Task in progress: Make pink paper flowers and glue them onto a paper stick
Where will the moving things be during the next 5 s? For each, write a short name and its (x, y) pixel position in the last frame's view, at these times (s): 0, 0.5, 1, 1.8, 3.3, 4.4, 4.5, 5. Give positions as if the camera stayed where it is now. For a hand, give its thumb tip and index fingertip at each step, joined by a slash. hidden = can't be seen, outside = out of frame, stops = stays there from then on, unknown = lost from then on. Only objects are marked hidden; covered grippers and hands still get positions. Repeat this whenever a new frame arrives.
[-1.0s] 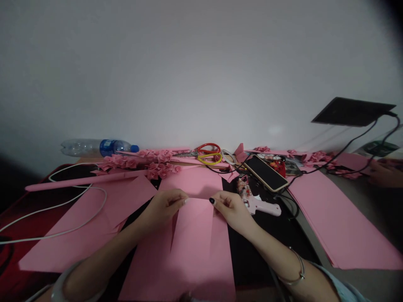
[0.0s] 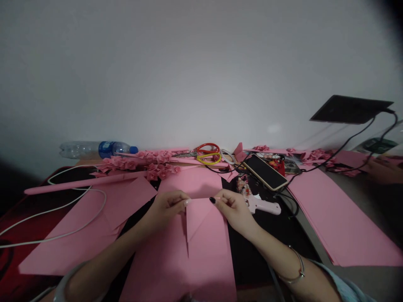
folded pink paper strip: (205, 225) (206, 218) (206, 220) (199, 221) (197, 237) (183, 217) (185, 221) (191, 238)
left hand: (191, 201)/(188, 209) (195, 235)/(199, 187) (190, 248)/(200, 192) (187, 195)/(187, 176) (197, 207)/(194, 215) (181, 191)/(177, 203) (182, 192)/(178, 204) (195, 206)/(194, 215)
right hand: (210, 199)/(215, 208) (214, 193)/(212, 194) (216, 191)/(212, 193) (212, 201)/(210, 192) (203, 209)/(212, 217) (212, 195)/(210, 202) (213, 193)/(209, 198) (202, 209)/(209, 218)

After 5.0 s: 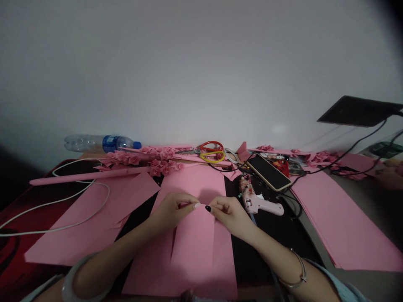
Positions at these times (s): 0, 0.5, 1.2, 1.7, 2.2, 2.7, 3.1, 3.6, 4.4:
folded pink paper strip: (194, 235) (206, 214) (197, 236) (196, 224) (203, 196) (203, 196) (201, 213) (200, 234) (210, 221)
left hand: (198, 204)/(197, 212) (184, 187)/(185, 193) (195, 205)/(184, 216) unknown
right hand: (206, 207)/(211, 217) (217, 192)/(221, 201) (207, 206)/(212, 214) (210, 212)/(203, 191) (215, 196)/(223, 190) (214, 201)/(210, 191) (216, 198)/(218, 205) (207, 205)/(212, 211) (214, 199)/(220, 207)

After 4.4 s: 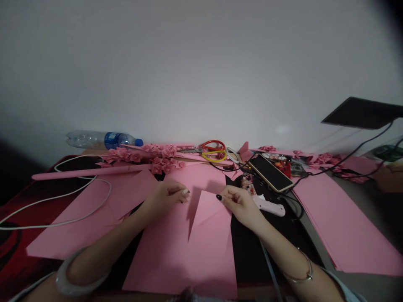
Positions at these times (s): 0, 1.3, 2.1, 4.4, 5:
folded pink paper strip: (211, 220) (198, 224) (205, 218) (206, 218) (205, 227)
left hand: (189, 192)/(190, 197) (192, 196)/(190, 203) (189, 185)/(190, 189) (199, 204)/(201, 183) (198, 199)/(199, 200)
right hand: (215, 198)/(221, 206) (212, 200)/(214, 206) (217, 195)/(221, 205) (215, 198)/(210, 190) (215, 199)/(217, 204)

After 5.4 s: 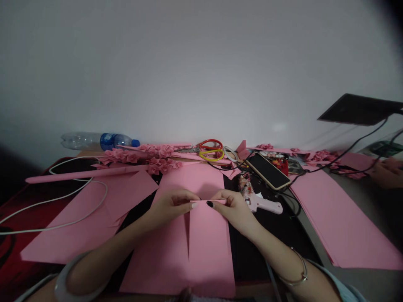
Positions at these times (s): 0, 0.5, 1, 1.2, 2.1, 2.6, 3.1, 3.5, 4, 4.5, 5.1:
folded pink paper strip: (208, 230) (210, 233) (205, 234) (204, 237) (195, 219) (205, 230) (209, 222) (202, 196) (194, 202) (193, 200) (206, 200)
left hand: (197, 204)/(200, 205) (196, 205)/(193, 214) (198, 204)/(186, 213) (198, 208)/(182, 214) (187, 192)/(175, 203) (191, 188)/(198, 200) (194, 198)/(187, 201) (181, 187)/(180, 184) unknown
right hand: (207, 202)/(210, 206) (209, 203)/(210, 209) (205, 202)/(207, 209) (205, 206)/(207, 216) (206, 205)/(214, 205) (208, 206)/(211, 210) (207, 200)/(206, 196) (216, 191)/(218, 182) (214, 194)/(213, 190) (218, 188)/(220, 200) (222, 185)/(216, 182)

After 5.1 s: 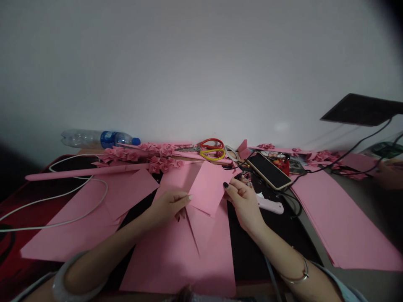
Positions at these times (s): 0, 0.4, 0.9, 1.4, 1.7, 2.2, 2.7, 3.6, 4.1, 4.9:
folded pink paper strip: (207, 200) (204, 206) (209, 210) (208, 211) (208, 212) (207, 213) stops
left hand: (195, 196)/(181, 209) (201, 213)/(193, 213) (195, 205)/(186, 218) (193, 208)/(200, 200) (193, 208)/(200, 200) (191, 209)/(196, 194) (191, 209)/(196, 190) (193, 209)/(198, 196) (195, 210)/(197, 204) (192, 212)/(197, 206)
right hand: (223, 184)/(217, 181) (218, 196)/(207, 184) (220, 193)/(211, 182) (220, 200)/(201, 185) (214, 208)/(196, 192) (210, 210)/(196, 199) (208, 211)/(196, 201) (207, 211)/(195, 202) (205, 214)/(195, 205) (207, 210)/(195, 205)

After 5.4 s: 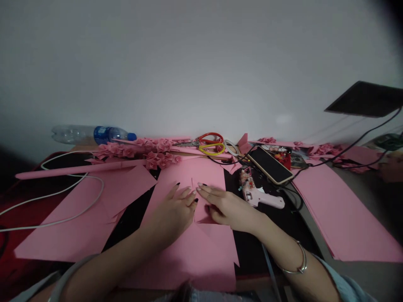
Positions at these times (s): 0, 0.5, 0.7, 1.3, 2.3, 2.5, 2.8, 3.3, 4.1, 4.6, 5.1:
folded pink paper strip: (205, 210) (205, 209) (205, 207) (207, 208) (207, 207) (207, 208) (206, 202) (206, 202) (199, 194) (199, 195) (199, 200)
left hand: (191, 208)/(196, 203) (192, 208)/(197, 203) (192, 207)/(197, 203) (191, 208)/(196, 204) (193, 207)/(199, 205) (193, 205)/(199, 205) (188, 190)/(194, 180) (192, 187)/(191, 167) (194, 192)/(194, 176) (193, 193)/(197, 186) (195, 192)/(201, 189)
right hand: (211, 208)/(194, 191) (221, 211)/(201, 195) (236, 219)/(208, 201) (228, 208)/(202, 183) (210, 186)/(210, 179) (207, 196)/(213, 192) (208, 189)/(209, 195) (207, 188)/(207, 182) (205, 191)/(201, 178) (206, 192)/(203, 181) (204, 190)/(204, 188)

